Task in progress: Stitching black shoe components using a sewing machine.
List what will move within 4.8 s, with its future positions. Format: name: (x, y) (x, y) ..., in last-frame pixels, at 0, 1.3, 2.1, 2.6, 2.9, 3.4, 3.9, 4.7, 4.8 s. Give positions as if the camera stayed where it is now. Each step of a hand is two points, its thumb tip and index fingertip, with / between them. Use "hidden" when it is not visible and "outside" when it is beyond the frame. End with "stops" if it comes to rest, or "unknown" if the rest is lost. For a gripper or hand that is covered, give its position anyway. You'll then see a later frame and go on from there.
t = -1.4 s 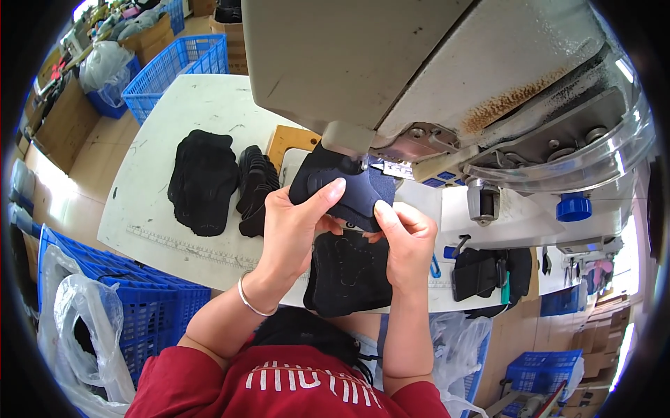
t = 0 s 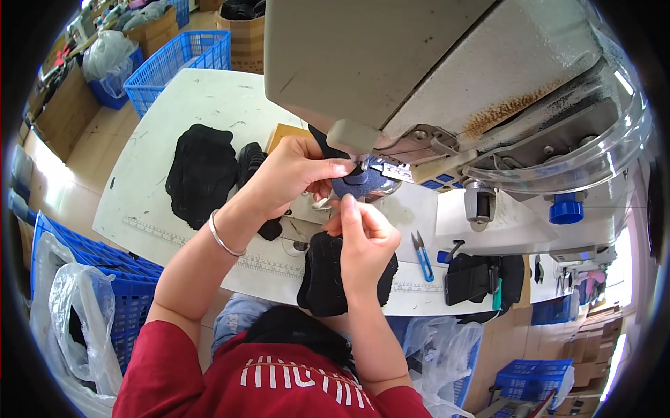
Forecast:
black fabric shoe piece with padded patch: (351, 172) (332, 154) (322, 156) (323, 163) (322, 160) (320, 163) (317, 167) (319, 174) (318, 178)
left hand: (347, 163)/(341, 171) (344, 161)/(345, 170) (347, 167)/(349, 183) (320, 160)/(324, 164) (312, 163)/(310, 175) (311, 170)/(314, 178) (317, 184)/(322, 188) (327, 199)/(330, 201) (329, 202)/(334, 204)
right hand: (345, 200)/(332, 211) (327, 259)/(317, 258) (331, 258)/(321, 259) (354, 209)/(362, 176) (357, 216)/(363, 184) (359, 209)/(368, 180) (370, 210)/(372, 182) (384, 207)/(381, 179) (384, 208)/(380, 180)

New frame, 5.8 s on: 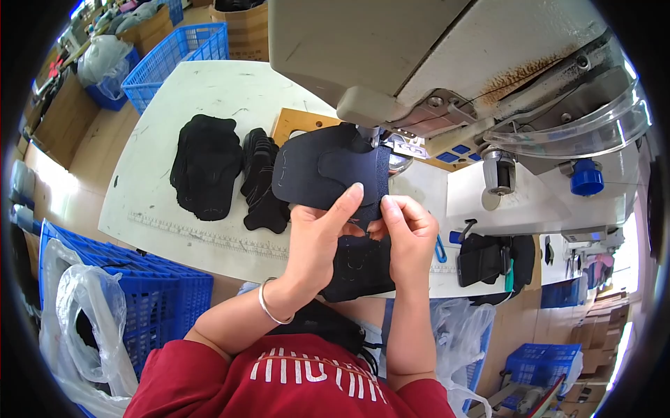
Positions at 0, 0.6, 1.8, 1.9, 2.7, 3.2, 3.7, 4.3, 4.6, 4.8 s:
black fabric shoe piece with padded patch: (333, 170) (334, 171) (333, 167) (333, 165) (335, 145) (326, 133) (324, 133) (313, 144) (333, 150) (324, 166)
left hand: (355, 190)/(360, 186) (360, 188)/(363, 186) (364, 187)/(359, 185) (363, 184)/(357, 182) (357, 156)/(359, 151) (358, 143)/(363, 141) (359, 144)/(364, 136) (347, 159)/(351, 149) (290, 93)/(306, 114) (329, 140)/(327, 147)
right hand: (386, 200)/(376, 204) (385, 200)/(370, 211) (380, 194)/(372, 205) (381, 190)/(371, 201) (373, 173)/(360, 185) (354, 230)/(345, 231) (354, 246)/(345, 247) (359, 241)/(349, 243) (381, 224)/(376, 219) (363, 192)/(371, 160)

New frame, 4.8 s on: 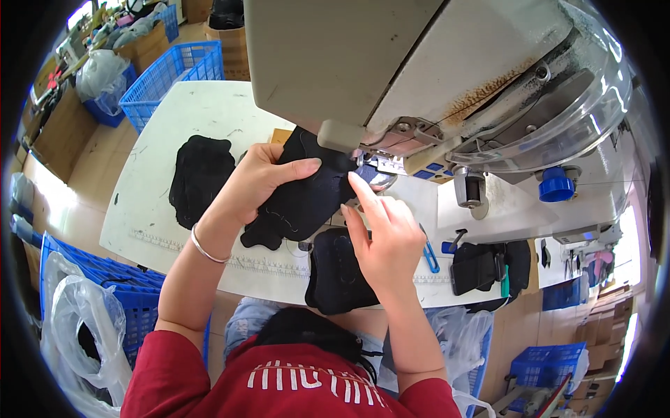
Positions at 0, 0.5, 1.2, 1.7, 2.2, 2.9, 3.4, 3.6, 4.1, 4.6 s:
black fabric shoe piece with padded patch: (312, 184) (312, 185) (327, 192) (331, 195) (343, 198) (343, 191) (350, 189) (350, 187) (347, 187) (351, 183)
left hand: (315, 160)/(315, 166) (315, 164)/(313, 170) (325, 186)/(329, 184) (334, 199)/(339, 191) (355, 207)/(356, 194) (358, 204)/(362, 193) (358, 194)/(361, 189) (351, 190)/(355, 188) (342, 180)/(346, 172) (340, 160)/(344, 162)
right hand: (349, 207)/(355, 177) (364, 209)/(355, 172) (358, 214)/(360, 192) (376, 207)/(372, 186) (392, 196)/(387, 184) (389, 193)/(386, 178) (410, 195)/(431, 175) (391, 207)/(399, 190) (372, 213)/(371, 202) (369, 204)/(368, 193)

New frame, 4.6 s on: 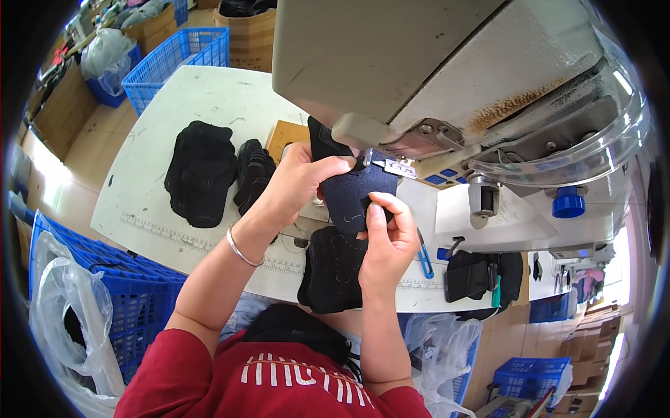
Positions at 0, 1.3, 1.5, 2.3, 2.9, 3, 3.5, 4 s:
black fabric shoe piece with padded patch: (356, 183) (346, 172) (347, 172) (342, 165) (344, 166) (343, 167) (319, 234) (338, 250)
left hand: (348, 158)/(351, 161) (354, 171)/(354, 172) (331, 159)/(334, 162) (335, 168)/(337, 168) (337, 164)/(340, 165) (333, 167)/(338, 167) (300, 242)/(303, 239) (336, 289)/(340, 266)
right hand: (374, 206)/(373, 194) (383, 196)/(381, 182) (385, 196)/(384, 182) (402, 191)/(398, 177) (429, 183)/(409, 184) (442, 186)/(420, 188) (354, 248)/(353, 245) (379, 270)/(378, 269)

